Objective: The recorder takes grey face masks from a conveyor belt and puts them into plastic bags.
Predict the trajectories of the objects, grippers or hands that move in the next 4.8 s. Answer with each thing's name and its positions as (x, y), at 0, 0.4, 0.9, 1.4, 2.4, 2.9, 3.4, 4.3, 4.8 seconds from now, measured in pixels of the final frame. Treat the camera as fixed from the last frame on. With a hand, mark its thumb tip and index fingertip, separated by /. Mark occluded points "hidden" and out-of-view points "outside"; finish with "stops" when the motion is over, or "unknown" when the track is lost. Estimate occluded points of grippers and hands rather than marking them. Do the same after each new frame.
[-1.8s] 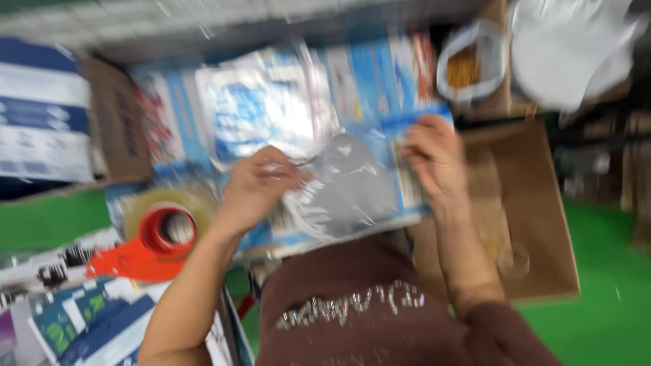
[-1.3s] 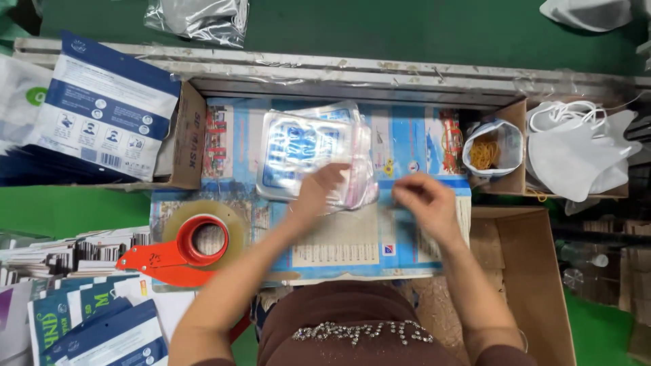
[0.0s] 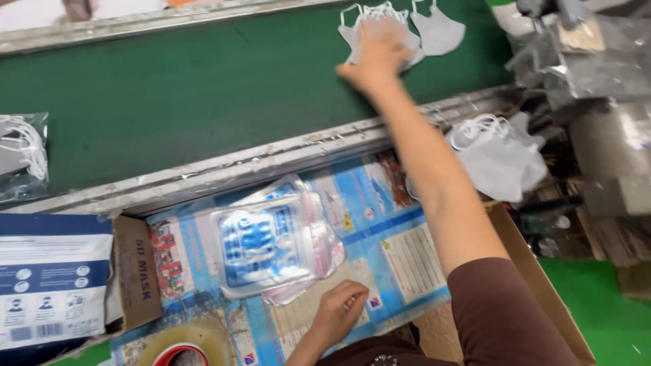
stack of grey face masks: (384, 41) (337, 65) (329, 292) (332, 290) (339, 323) (342, 246) (321, 225) (335, 298) (320, 293)
clear plastic bag: hidden hidden hidden hidden hidden (259, 244) (256, 242) (336, 311) (339, 295)
left hand: (365, 295)/(365, 291) (360, 305)/(357, 291) (336, 311)/(318, 272) (318, 342)/(321, 302) (334, 324)/(338, 293) (297, 263)/(288, 249) (278, 234)/(273, 231) (347, 322)/(336, 286) (340, 299)/(328, 286)
right hand: (340, 72)/(366, 21) (357, 74)/(353, 58) (349, 302)/(345, 250) (355, 316)/(355, 285) (341, 309)/(332, 280) (339, 260)/(337, 236) (324, 245)/(327, 224) (344, 322)/(330, 304) (345, 295)/(341, 288)

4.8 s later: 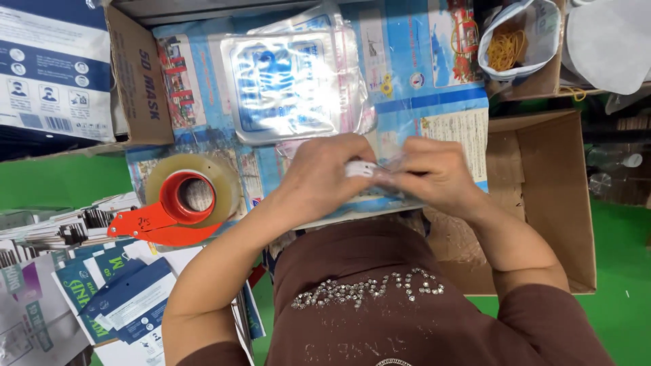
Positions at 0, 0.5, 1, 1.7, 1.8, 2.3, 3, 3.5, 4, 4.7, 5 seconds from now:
stack of grey face masks: (366, 175) (376, 211) (377, 208) (407, 191) (421, 198) (403, 233) (335, 53) outside outside stops
clear plastic bag: (381, 178) (374, 204) (375, 203) (401, 189) (413, 196) (400, 234) (334, 58) outside outside stops
left hand: (384, 184)/(371, 165) (376, 186)/(362, 164) (370, 185)/(360, 126) (376, 164)/(392, 153) (384, 168)/(401, 156) (335, 204)/(347, 206) (275, 70)/(257, 64) (404, 175)/(408, 166) (395, 179)/(398, 174) stops
right hand: (387, 178)/(384, 169) (377, 160)/(382, 147) (371, 138)/(369, 117) (491, 202)/(498, 194) (468, 187)/(464, 170) (433, 192)/(429, 189) (447, 213)/(459, 203) (397, 202)/(396, 170) outside outside outside

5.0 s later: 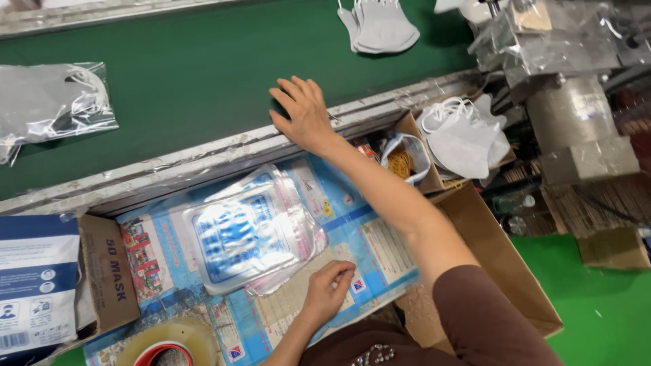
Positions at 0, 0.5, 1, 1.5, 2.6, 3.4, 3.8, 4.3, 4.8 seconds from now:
stack of grey face masks: (384, 26) (355, 21) (308, 260) (331, 287) (331, 255) (310, 232) (325, 290) (309, 294) (309, 283)
clear plastic bag: hidden hidden hidden hidden (234, 241) (238, 248) (314, 313) (314, 303) (317, 282)
left hand: (351, 274)/(352, 268) (352, 274)/(353, 269) (313, 275)/(302, 255) (287, 314)/(302, 282) (283, 269)/(280, 255) (297, 267)/(295, 259) (320, 307)/(305, 294) (328, 309)/(313, 283) (306, 288)/(302, 283)
right hand: (273, 112)/(274, 86) (347, 41)/(349, 23) (338, 288)/(320, 245) (353, 300)/(344, 278) (319, 266)/(309, 240) (313, 258)/(307, 246) (319, 312)/(306, 287) (319, 310)/(311, 296) (344, 251)/(343, 245)

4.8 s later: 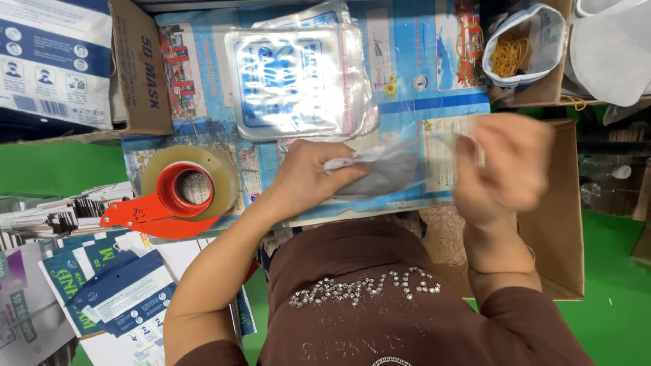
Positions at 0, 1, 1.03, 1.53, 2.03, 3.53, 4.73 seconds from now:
stack of grey face masks: (376, 173) (374, 216) (375, 214) (378, 202) (393, 232) outside hidden
clear plastic bag: (381, 173) (370, 209) (372, 206) (380, 194) (394, 231) outside hidden
left hand: (362, 173)/(358, 166) (365, 192)/(363, 130) (363, 190)/(362, 133) (362, 167)/(377, 147) (351, 195)/(371, 186) (277, 141)/(268, 114) (354, 199)/(354, 175)
right hand: (433, 151)/(442, 144) (379, 139)/(377, 123) (409, 132)/(408, 116) (501, 219)/(506, 220) (428, 196)/(422, 187) unknown

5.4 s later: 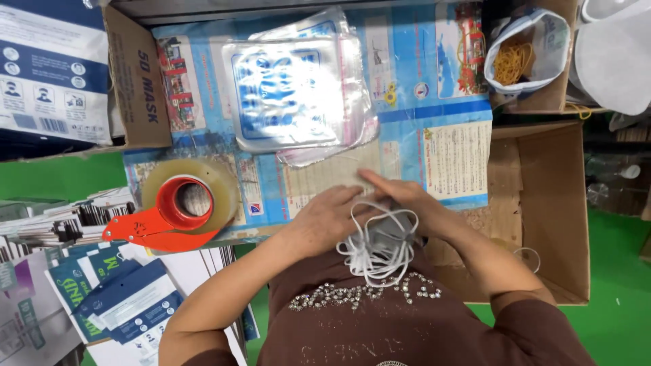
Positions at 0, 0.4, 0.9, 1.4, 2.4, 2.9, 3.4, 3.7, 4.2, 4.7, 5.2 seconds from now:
stack of grey face masks: (384, 236) (386, 75) (384, 127) (384, 196) (369, 237) (371, 203) (439, 208) (406, 235) (407, 233) outside hidden
clear plastic bag: (293, 94) (283, 87) (284, 106) (372, 198) (368, 213) (362, 191) (409, 198) (393, 229) (399, 232) outside hidden
left hand: (358, 216)/(379, 200) (327, 85)/(320, 76) (344, 164)/(345, 150) (383, 217)/(386, 189) (372, 188)/(365, 137) (351, 174)/(352, 146) (374, 176)/(381, 157) (355, 194)/(369, 175) (331, 215)/(334, 210) (220, 29)/(192, 9) (402, 182)/(405, 173)
right hand: (376, 197)/(364, 161) (370, 108)/(380, 80) (375, 159)/(371, 135) (370, 204)/(357, 188) (375, 155)/(374, 131) (646, 167)/(628, 180) (487, 190)/(491, 180) (422, 191)/(416, 178) (423, 192)/(422, 186) (453, 48)/(454, 27) outside

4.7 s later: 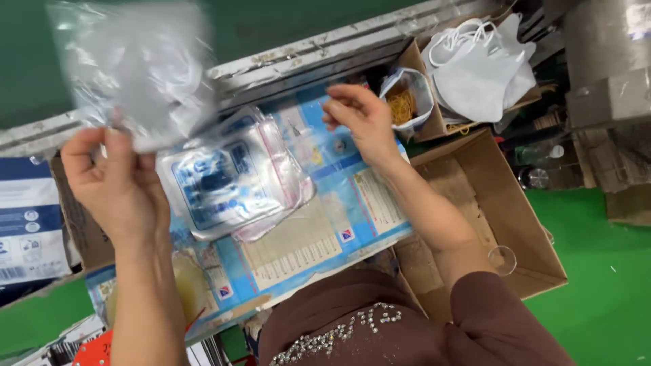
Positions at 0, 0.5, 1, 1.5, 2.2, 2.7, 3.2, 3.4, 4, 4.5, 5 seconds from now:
stack of grey face masks: (142, 73) outside outside outside hidden hidden hidden hidden hidden hidden hidden
clear plastic bag: (137, 73) outside outside outside hidden hidden hidden hidden hidden hidden hidden
stack of grey face masks: hidden outside outside (258, 144) (306, 223) (310, 214) (316, 250) (329, 273) (291, 133) (314, 182) (293, 244)
clear plastic bag: hidden hidden hidden hidden hidden hidden hidden (220, 174) (214, 169) (213, 185) (305, 244)
left hand: (146, 143)/(121, 135) (347, 216)/(348, 208) (336, 218)/(338, 213) (264, 174)/(238, 144) (316, 265)/(295, 203) (229, 236)/(300, 228) (314, 252)/(312, 228) (317, 266)/(320, 246) (239, 161)/(235, 158) (258, 224)/(244, 203) (305, 264)/(299, 218)
right hand: (338, 104)/(334, 90) (273, 34)/(266, 9) outside (310, 147)/(302, 101) (325, 237)/(318, 201) (331, 237)/(324, 202) (320, 236)/(307, 210) (328, 245)/(309, 224) (290, 167)/(297, 141) (299, 206)/(296, 187) (313, 249)/(296, 228)

